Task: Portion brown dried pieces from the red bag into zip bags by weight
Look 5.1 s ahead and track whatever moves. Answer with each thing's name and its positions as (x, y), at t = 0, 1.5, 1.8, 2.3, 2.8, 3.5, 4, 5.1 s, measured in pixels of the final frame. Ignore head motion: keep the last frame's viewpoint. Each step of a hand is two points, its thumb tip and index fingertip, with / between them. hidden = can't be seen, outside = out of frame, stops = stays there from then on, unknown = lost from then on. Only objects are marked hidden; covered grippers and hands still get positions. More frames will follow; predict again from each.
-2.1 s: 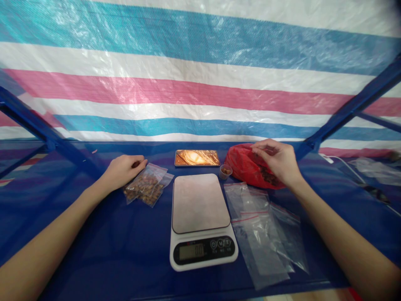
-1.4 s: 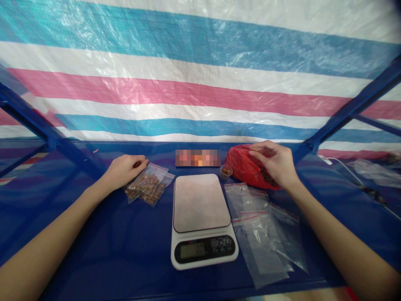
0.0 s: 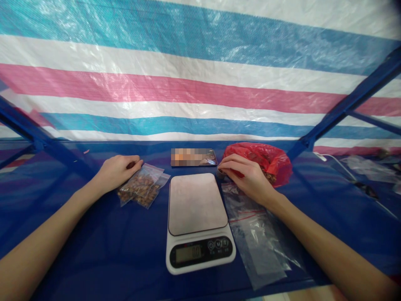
right hand: (224, 168)/(217, 171) (246, 158)/(237, 157) (244, 165)/(233, 160) (248, 163)/(236, 155) (248, 161)/(236, 160) (265, 144)/(256, 145) (229, 164)/(224, 168) (260, 165)/(242, 157)

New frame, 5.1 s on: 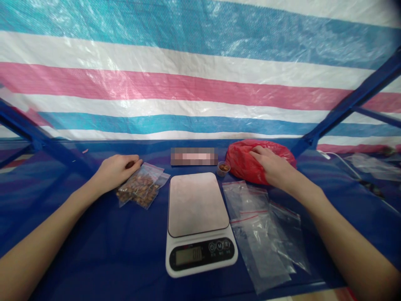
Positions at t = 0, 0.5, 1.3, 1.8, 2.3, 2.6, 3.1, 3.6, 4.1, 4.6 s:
right hand: (262, 163)/(243, 155) (260, 161)/(243, 157) (257, 148)/(247, 150) (257, 144)/(250, 144) (226, 164)/(221, 167) (225, 165)/(221, 166) (224, 164)/(220, 166) (224, 164)/(219, 165) (224, 162)/(217, 157) (230, 156)/(227, 161)

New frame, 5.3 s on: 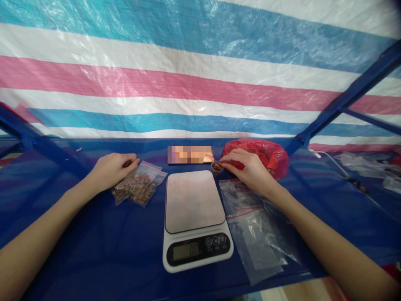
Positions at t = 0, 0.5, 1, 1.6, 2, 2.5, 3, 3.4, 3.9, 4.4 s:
right hand: (223, 163)/(220, 165) (223, 162)/(217, 164) (250, 148)/(242, 150) (249, 153)/(240, 155) (219, 159)/(214, 163) (214, 162)/(208, 160) (217, 159)/(213, 159) (214, 162)/(209, 163) (218, 158)/(211, 159) (215, 158)/(216, 162)

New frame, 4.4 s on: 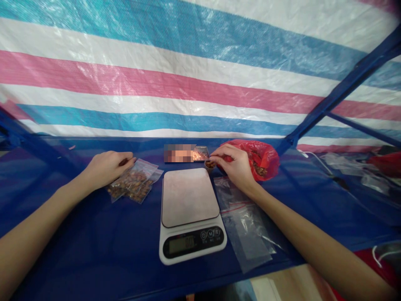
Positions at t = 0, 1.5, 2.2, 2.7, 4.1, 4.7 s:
right hand: (211, 155)/(211, 160) (216, 161)/(211, 164) (241, 153)/(234, 153) (248, 160)/(243, 163) (249, 149)/(245, 152) (215, 161)/(214, 160)

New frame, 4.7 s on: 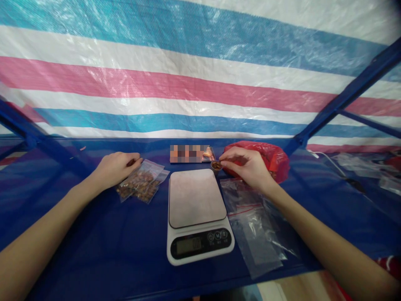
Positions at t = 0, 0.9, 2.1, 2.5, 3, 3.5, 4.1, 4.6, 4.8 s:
right hand: (221, 162)/(220, 161) (217, 159)/(218, 157) (220, 160)/(221, 164) (220, 159)/(214, 162) (200, 163)/(199, 166) (196, 161)/(196, 163) (213, 162)/(218, 167) (223, 162)/(218, 167) (235, 159)/(223, 163)

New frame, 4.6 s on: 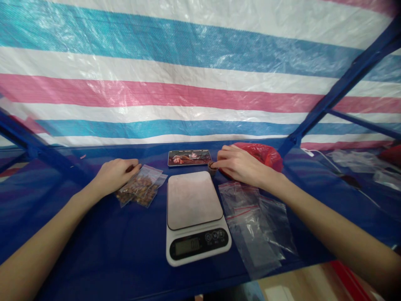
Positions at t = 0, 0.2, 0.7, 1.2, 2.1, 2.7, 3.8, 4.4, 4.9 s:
small clear plastic cup: (212, 169) (212, 169) (212, 169) (212, 169) (212, 169) (214, 163) (197, 188) stops
empty clear zip bag: (254, 241) (254, 241) (254, 241) (254, 241) (254, 241) (254, 241) (254, 241) (246, 211) (188, 147)
left hand: (141, 166)/(132, 174) (141, 167)/(131, 174) (141, 166)/(131, 174) (141, 167)/(132, 174) (141, 165)/(133, 173) (141, 166)/(133, 174) (141, 166)/(131, 174) (138, 164)/(130, 172) (202, 155)/(208, 139)
right hand: (218, 164)/(213, 169) (229, 161)/(219, 165) (219, 167)/(212, 161) (248, 251)/(242, 267) (219, 167)/(213, 156) (211, 165)/(209, 148) (245, 224)/(235, 214) (240, 204)/(244, 210) (198, 143)/(197, 149)

